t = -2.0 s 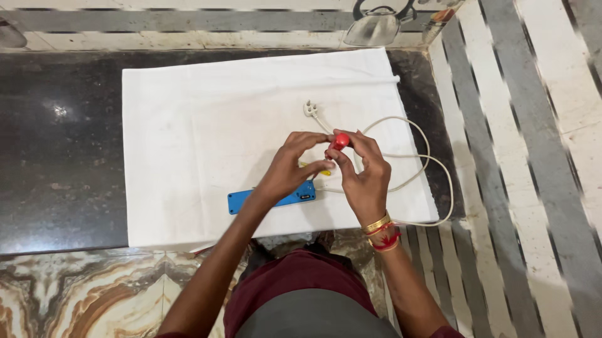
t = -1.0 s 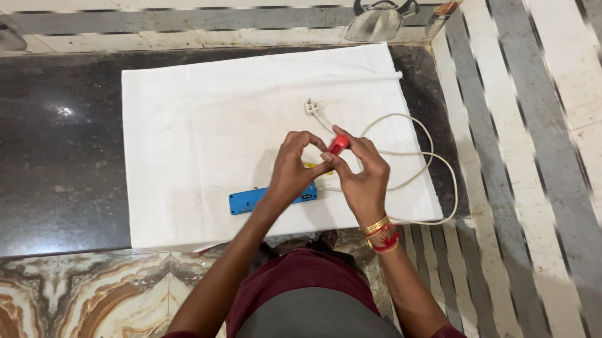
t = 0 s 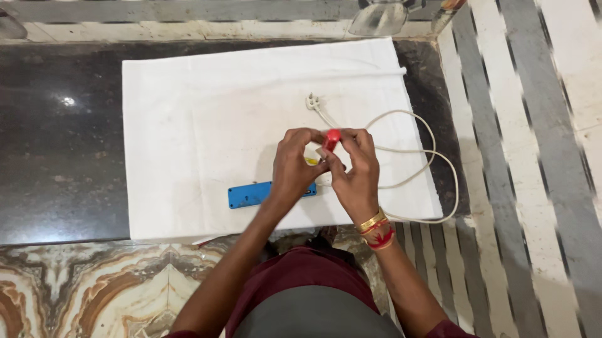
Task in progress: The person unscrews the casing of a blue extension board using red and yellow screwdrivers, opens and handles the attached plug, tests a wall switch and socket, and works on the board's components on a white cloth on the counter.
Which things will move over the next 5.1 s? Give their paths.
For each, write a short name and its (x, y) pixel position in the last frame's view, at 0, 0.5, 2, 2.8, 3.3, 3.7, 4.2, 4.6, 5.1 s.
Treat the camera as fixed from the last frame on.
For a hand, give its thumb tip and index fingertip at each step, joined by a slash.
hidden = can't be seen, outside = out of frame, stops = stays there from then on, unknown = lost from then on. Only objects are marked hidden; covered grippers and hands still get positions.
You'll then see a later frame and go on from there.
red screwdriver: (330, 146) (331, 144) (408, 183) (385, 194) (373, 197) (373, 194) (371, 191) (349, 192) (331, 191)
left hand: (334, 162)/(323, 141) (332, 160)/(315, 147) (308, 195)/(310, 179) stops
right hand: (323, 149)/(331, 130) (323, 149)/(331, 122) (439, 183)/(451, 176) (406, 197)/(424, 189) (389, 201)/(408, 193) (389, 197)/(410, 191) (383, 192)/(406, 185) (340, 193)/(371, 182) (325, 196)/(345, 175)

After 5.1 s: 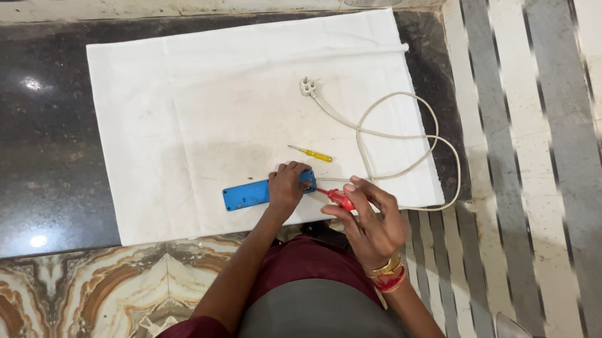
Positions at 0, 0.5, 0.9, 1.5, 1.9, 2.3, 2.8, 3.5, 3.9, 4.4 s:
right hand: (329, 200)/(351, 181) (336, 203)/(332, 194) (346, 203)/(342, 190) (341, 198)/(341, 183) (333, 212)/(332, 204) (335, 203)/(339, 190) (330, 202)/(338, 190) (322, 204)/(322, 191) (322, 211)/(319, 200) (329, 202)/(334, 186)

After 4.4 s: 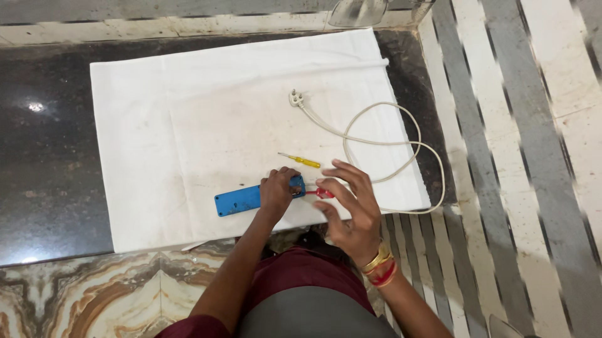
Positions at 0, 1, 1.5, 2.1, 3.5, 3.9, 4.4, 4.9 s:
right hand: (315, 198)/(319, 181) (323, 197)/(317, 184) (317, 197)/(312, 179) (315, 200)/(311, 184) (320, 191)/(322, 171) (325, 194)/(319, 178) (332, 200)/(326, 181) (329, 204)/(320, 191)

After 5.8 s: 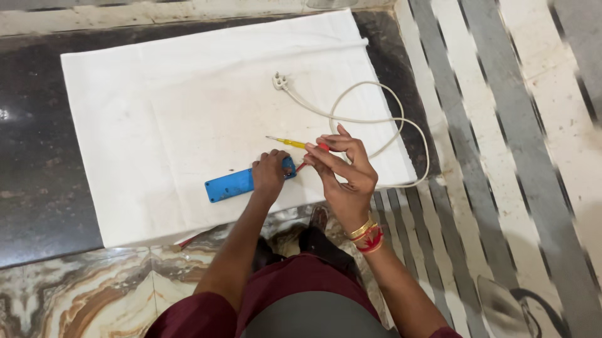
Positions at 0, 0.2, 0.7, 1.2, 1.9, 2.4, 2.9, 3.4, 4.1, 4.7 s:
red screwdriver: (312, 156) (315, 157) (315, 155) (316, 157) (319, 158) (312, 157) (329, 154) (319, 148) (319, 151) (322, 154)
left hand: (290, 168)/(288, 154) (291, 167)/(290, 149) (316, 168)/(318, 147) (325, 164)/(304, 153) (324, 165)/(307, 155) (318, 164)/(299, 159) (329, 157)/(307, 159) (317, 167)/(304, 150) (317, 161)/(308, 146) (318, 157)/(309, 142)
right hand: (307, 158)/(310, 143) (321, 155)/(314, 138) (322, 167)/(310, 147) (315, 166)/(314, 144) (317, 165)/(316, 145) (312, 167)/(312, 150) (310, 158)/(326, 134) (314, 155)/(317, 132) (311, 151)/(307, 125) (309, 151)/(306, 129)

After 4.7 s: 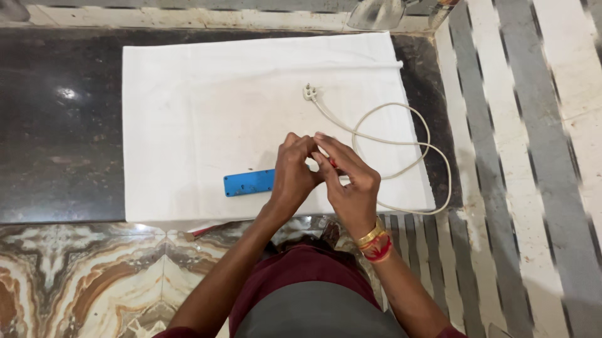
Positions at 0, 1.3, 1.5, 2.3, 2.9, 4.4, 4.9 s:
red screwdriver: (332, 163) (318, 168) (316, 169) (317, 173) hidden hidden hidden
left hand: (330, 167)/(322, 151) (318, 178)/(322, 168) (316, 171)/(330, 156) (319, 166)/(321, 150) (326, 173)/(324, 163) (320, 180)/(322, 165) (315, 175)/(321, 161)
right hand: (319, 158)/(318, 135) (324, 164)/(327, 153) (333, 165)/(330, 147) (336, 169)/(326, 154) (339, 172)/(339, 164) (328, 177)/(319, 155) (324, 176)/(311, 156)

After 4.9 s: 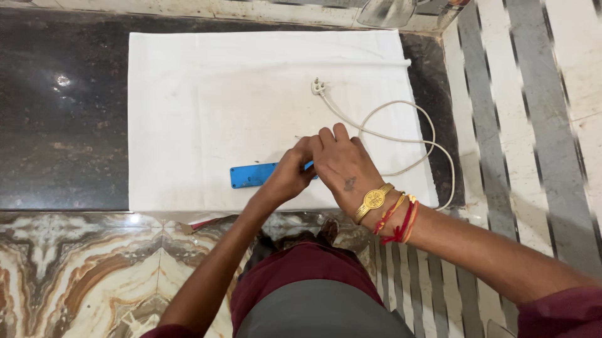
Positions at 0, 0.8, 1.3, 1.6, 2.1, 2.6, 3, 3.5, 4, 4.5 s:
right hand: (335, 169)/(322, 148) (344, 174)/(327, 147) (338, 170)/(325, 149) (336, 167)/(334, 148) (334, 177)/(325, 149) (341, 171)/(325, 149) (338, 160)/(340, 145) (329, 172)/(327, 144) (343, 168)/(327, 147) (333, 164)/(337, 147)

